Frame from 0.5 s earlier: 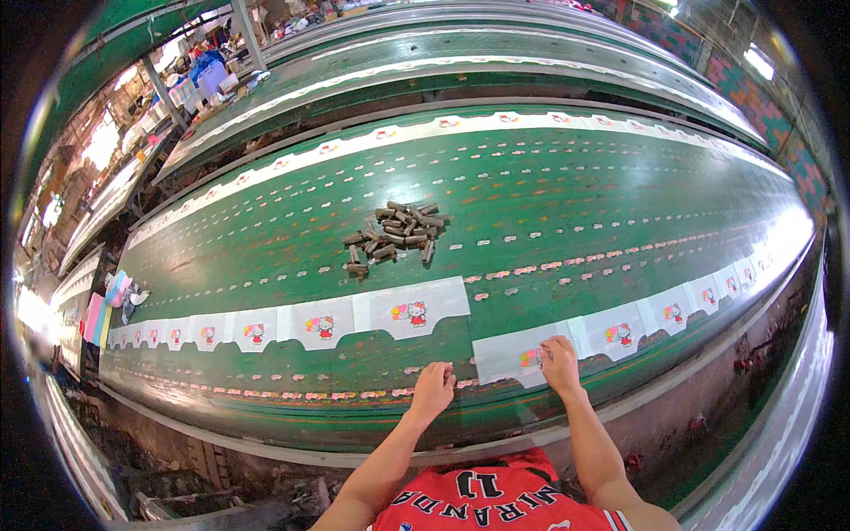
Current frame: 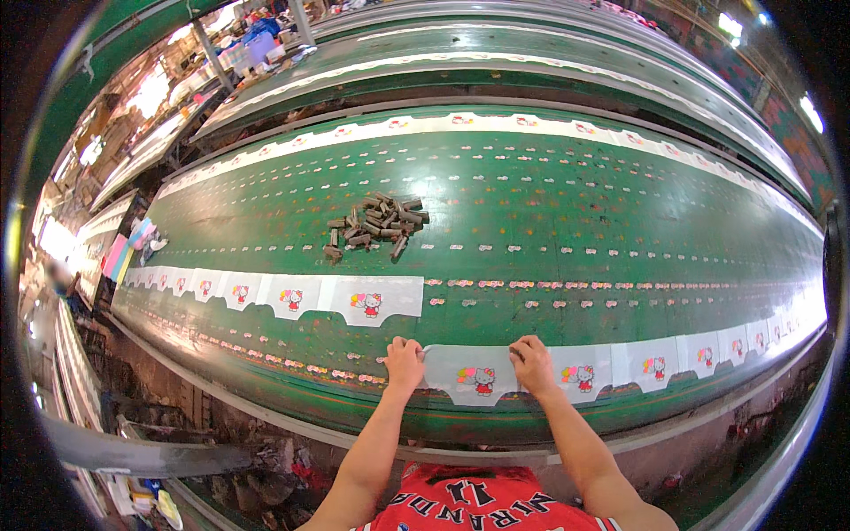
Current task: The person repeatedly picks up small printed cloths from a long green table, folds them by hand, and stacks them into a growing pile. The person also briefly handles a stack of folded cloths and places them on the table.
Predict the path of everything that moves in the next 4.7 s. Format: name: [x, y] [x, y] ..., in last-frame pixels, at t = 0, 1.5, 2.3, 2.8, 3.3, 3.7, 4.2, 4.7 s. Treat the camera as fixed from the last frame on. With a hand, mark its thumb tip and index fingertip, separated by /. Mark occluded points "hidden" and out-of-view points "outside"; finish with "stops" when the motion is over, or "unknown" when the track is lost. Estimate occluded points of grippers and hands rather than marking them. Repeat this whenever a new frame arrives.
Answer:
white Hello Kitty printed cloth: [474, 374] [468, 305] stops
white Hello Kitty printed cloth: [572, 372] [572, 372] [572, 372] [572, 373] [578, 376] [569, 343] [557, 309] [560, 305]
left hand: [421, 356]/[419, 350] [418, 298]/[409, 286] [467, 376]/[465, 369] [517, 363]/[515, 355] [522, 379]/[523, 375] [507, 325]/[506, 314] [501, 297]/[490, 281] [519, 356]/[510, 340]
right hand: [512, 356]/[513, 349] [524, 295]/[529, 281] [564, 373]/[566, 366] [594, 357]/[596, 346] [596, 356]/[596, 347] [595, 328]/[598, 321] [594, 291]/[596, 279] [630, 347]/[636, 334]

